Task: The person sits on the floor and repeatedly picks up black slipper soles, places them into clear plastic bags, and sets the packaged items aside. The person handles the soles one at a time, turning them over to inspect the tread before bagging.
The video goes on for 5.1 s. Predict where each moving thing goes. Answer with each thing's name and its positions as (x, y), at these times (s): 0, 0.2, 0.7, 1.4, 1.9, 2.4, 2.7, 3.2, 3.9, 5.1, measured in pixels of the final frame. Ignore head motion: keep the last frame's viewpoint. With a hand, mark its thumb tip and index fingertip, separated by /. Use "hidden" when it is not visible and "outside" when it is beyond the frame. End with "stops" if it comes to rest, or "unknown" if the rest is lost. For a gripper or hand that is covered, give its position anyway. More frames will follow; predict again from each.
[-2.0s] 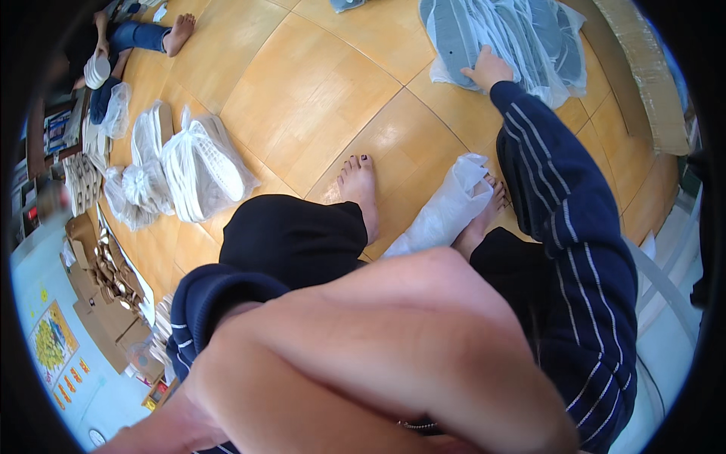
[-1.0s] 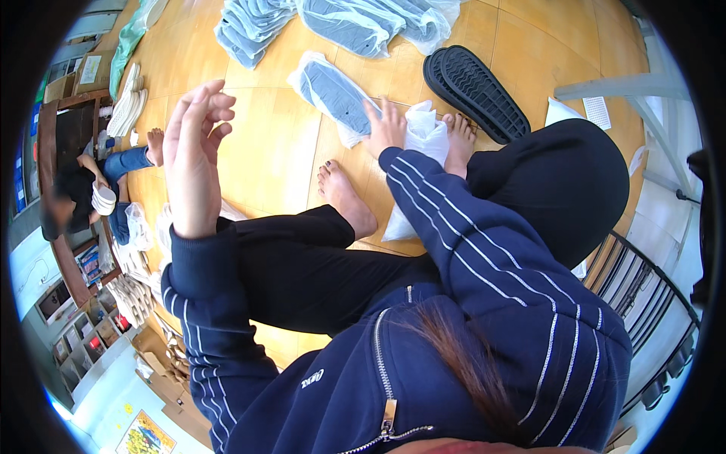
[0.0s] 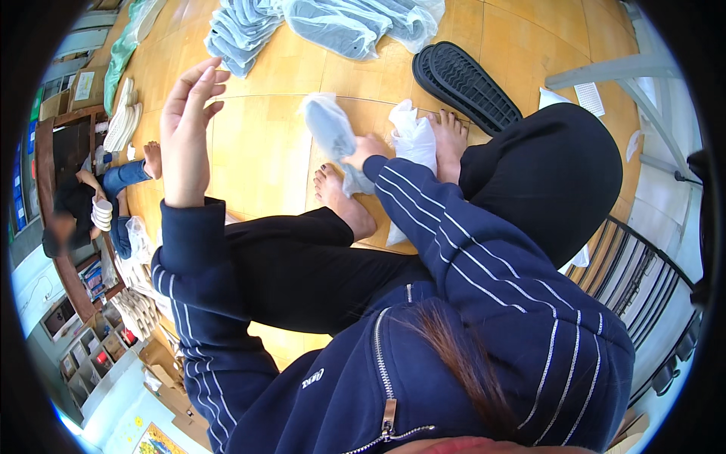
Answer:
black slipper sole: (334, 136) (304, 110) (236, 99) (306, 71) (311, 82) (317, 93) (210, 53) (208, 61) (161, 141) (225, 103)
clear plastic bag: (335, 138) (304, 112) (230, 105) (293, 75) (193, 134) (266, 204) (288, 127) (321, 115) (284, 121) (326, 158)
black slipper sole: (475, 87) (475, 87) (475, 87) (475, 87) (475, 87) (475, 87) (471, 85) (412, 36) outside (198, 115)
left hand: (205, 77)/(219, 61) (199, 83)/(200, 75) (213, 97)/(252, 98) (215, 96)/(234, 87) (106, 137)/(104, 129) (287, 103)/(293, 105) (190, 69)/(210, 56) (173, 82)/(193, 48) (176, 122)/(194, 63) (174, 76)/(241, 58)
right hand: (341, 159)/(350, 144) (296, 117)/(304, 110) (316, 17)/(315, 11) (384, 42)/(356, 40) (380, 42)/(366, 43) (369, 5)/(356, 13) (463, 93)/(483, 63) (411, 29)/(405, 31) outside (237, 90)/(234, 71)

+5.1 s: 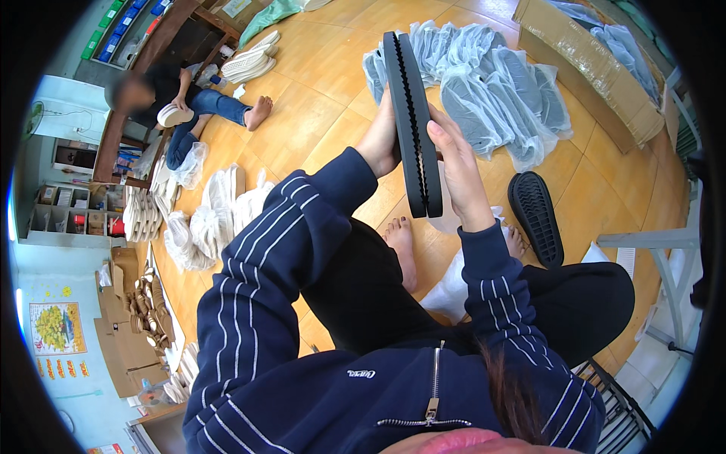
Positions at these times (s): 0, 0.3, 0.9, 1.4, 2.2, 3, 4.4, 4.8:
black slipper sole: (404, 123) (401, 115) (472, 117) (484, 115) (452, 122) hidden hidden hidden
clear plastic bag: (446, 210) (418, 197) (377, 179) (383, 223) (427, 130) (391, 149) (488, 103) (455, 99)
black slipper sole: (423, 123) (419, 116) (492, 120) (507, 122) (472, 126) (419, 125) (483, 128) (453, 127)
left hand: (388, 74)/(431, 101) (389, 73)/(417, 94) (399, 164)/(382, 131) (390, 215)/(389, 205) (425, 126)/(421, 120) (371, 108)/(372, 96) (448, 204)/(439, 200) (411, 91)/(420, 108)
right hand: (433, 124)/(425, 107) (431, 126)/(421, 113) (482, 127)/(447, 120) (498, 127)/(460, 119) (478, 127)/(450, 131) (426, 142)/(450, 127) (499, 128)/(499, 121) (485, 122)/(470, 115)

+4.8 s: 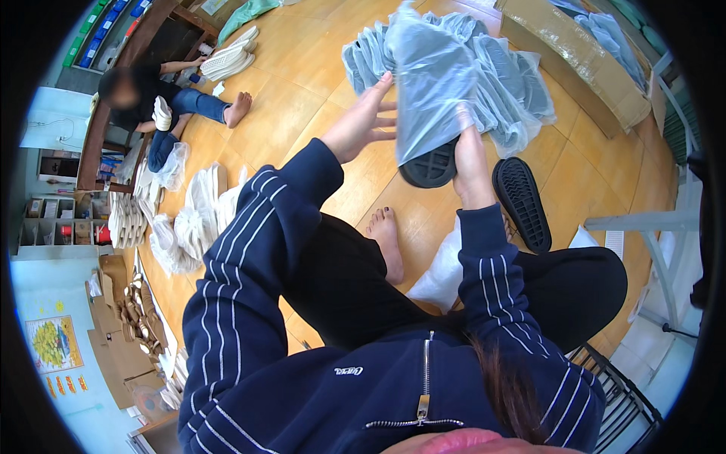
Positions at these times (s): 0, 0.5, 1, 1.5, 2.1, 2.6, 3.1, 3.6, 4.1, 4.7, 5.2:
black slipper sole: hidden (391, 139) (388, 121) (553, 7) hidden hidden hidden hidden hidden hidden hidden
clear plastic bag: (433, 85) (412, 111) (390, 106) (558, 7) hidden hidden hidden hidden hidden hidden hidden
black slipper sole: (431, 111) (395, 125) (392, 113) (554, 2) hidden hidden hidden hidden hidden hidden hidden
black slipper sole: hidden hidden (450, 101) (450, 101) (448, 101) (443, 133) (374, 91) (417, 154) (406, 124) (421, 172) (409, 103)
clear plastic bag: hidden hidden (450, 101) (450, 101) (450, 100) (444, 129) (376, 87) (408, 150) (402, 120) (294, 142) (360, 184)
left hand: (388, 78)/(398, 96) (384, 108)/(402, 118) (382, 108)/(379, 98) (415, 222)/(429, 176) (434, 265)/(450, 219) (435, 225)/(444, 176) (384, 113)/(360, 90) (378, 119)/(415, 133) (339, 80)/(350, 78) (391, 138)/(374, 111) (392, 93)/(404, 101)
right hand: (465, 107)/(449, 102) (445, 113)/(429, 120) (413, 141)/(397, 138) (560, 11)/(556, 18) (474, 122)/(484, 119) (440, 165)/(451, 162) (361, 152)/(372, 123) (505, 100)/(489, 91) (471, 132)/(448, 126) (462, 120)/(456, 121) (517, 215)/(544, 192)

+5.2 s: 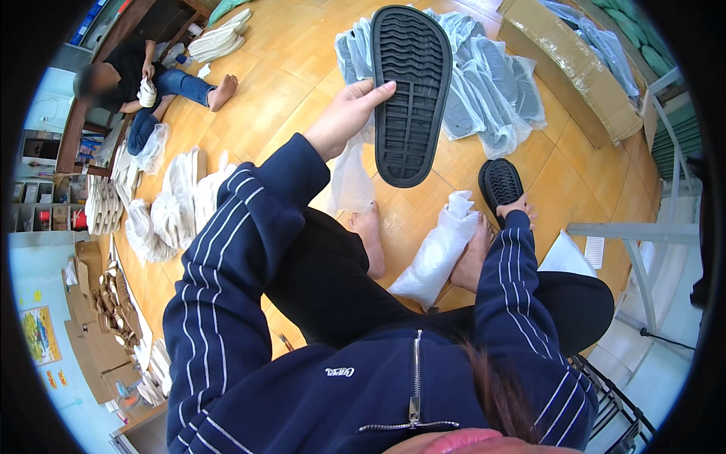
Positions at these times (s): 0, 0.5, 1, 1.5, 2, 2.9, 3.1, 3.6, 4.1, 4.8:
black slipper sole: (410, 96) (408, 87) (347, 78) (323, 88) (321, 89) (369, 95) (376, 94) (443, 97) (469, 96) (421, 98)
clear plastic bag: (352, 176) (393, 180) (392, 126) (390, 128) (383, 119) (457, 151) (452, 144) (379, 205) (393, 90) (394, 119)
black slipper sole: (505, 195) (498, 173) (466, 82) (443, 85) (436, 83) (389, 94) (415, 94) (462, 98) (491, 99) (441, 99)
left hand: (392, 84)/(401, 94) (385, 69)/(400, 78) (323, 47)/(385, 58) (349, 79)/(391, 63) (364, 83)/(386, 55) (354, 59)/(388, 77) (373, 69)/(369, 78) (357, 216)/(347, 199) (363, 67)/(361, 90) (382, 92)/(380, 89)
right hand: (499, 215)/(526, 194) (492, 178)/(511, 168) (502, 112)/(448, 80) (490, 111)/(437, 89) (488, 106)/(430, 90) (397, 124)/(387, 106) (415, 111)/(398, 109) (468, 112)/(430, 115) (489, 114)/(443, 106) (452, 113)/(411, 118)

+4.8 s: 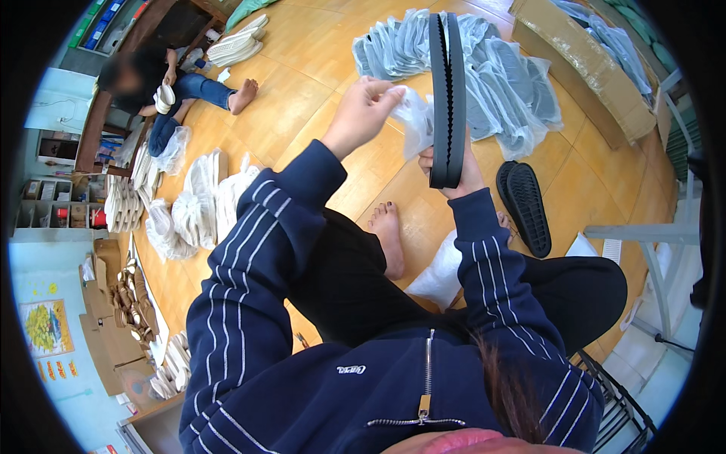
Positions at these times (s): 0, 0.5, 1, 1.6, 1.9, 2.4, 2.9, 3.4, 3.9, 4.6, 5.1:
black slipper sole: (438, 100) (461, 97) hidden hidden hidden hidden hidden (416, 162) (417, 173) outside hidden
clear plastic bag: (413, 120) (435, 112) (400, 108) (403, 94) (408, 83) (477, 77) (449, 80) (416, 156) (416, 173) outside hidden
black slipper sole: (456, 100) (478, 96) (458, 84) (405, 137) (420, 108) (472, 107) (450, 109) (424, 158) (426, 171) (576, 0) hidden
left hand: (400, 94)/(398, 91) (412, 126)/(410, 120) (373, 117)/(382, 91) (367, 119)/(385, 81) (435, 153)/(484, 134) (435, 144)/(432, 135) (424, 141)/(417, 138) (404, 97)/(411, 109) (425, 135)/(425, 142) (417, 208)/(427, 170) (424, 209)/(431, 171)
right hand: (468, 114)/(429, 119) (483, 115)/(447, 114) (466, 108)/(465, 102) (407, 151)/(428, 128) (439, 126)/(452, 110) (489, 114)/(486, 107) (472, 116)/(464, 109) (460, 126)/(463, 125) (423, 170)/(437, 162) (595, 16)/(593, 18) (477, 130)/(494, 139)

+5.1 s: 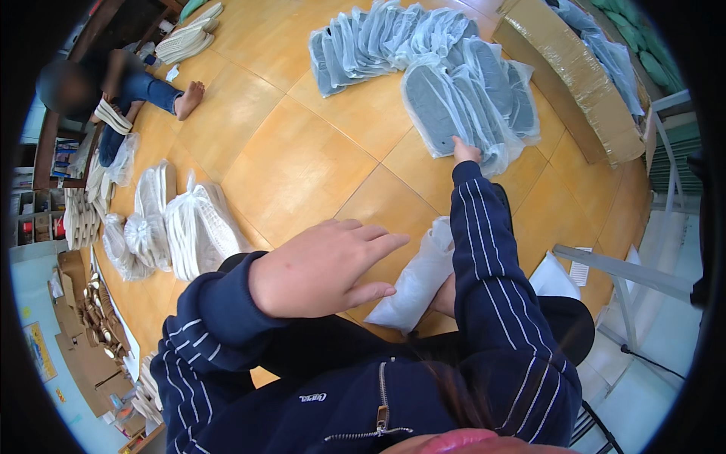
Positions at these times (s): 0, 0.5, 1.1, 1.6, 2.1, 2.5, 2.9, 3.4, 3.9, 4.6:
black slipper sole: (431, 110) (410, 143) (335, 117) (382, 234) (382, 132) (370, 135) (362, 175) (383, 236) (372, 132) (360, 113)
clear plastic bag: (431, 110) (411, 139) (337, 111) (377, 231) (375, 124) (360, 125) (266, 142) (260, 194) (379, 250) (363, 234)
black slipper sole: (504, 238) (504, 238) (504, 238) (504, 238) (504, 238) (504, 238) (504, 238) (504, 238) (499, 222) (461, 169)
left hand: (389, 290)/(400, 238) (395, 249)/(400, 198) (352, 122)/(347, 123) (373, 216)/(390, 204) (320, 97)/(346, 99) (266, 84)/(297, 75) (159, 96)/(179, 90) (385, 221)/(382, 207) (348, 115)/(365, 115) (323, 98)/(354, 93)
right hand: (452, 138)/(470, 147) (411, 169)/(412, 169) (335, 208)/(338, 175) (497, 143)/(479, 135) (441, 152)/(430, 142) (451, 155)/(421, 145) (423, 168)/(415, 162) (464, 161)/(452, 150) (490, 239)/(518, 224) (483, 155)/(440, 137)

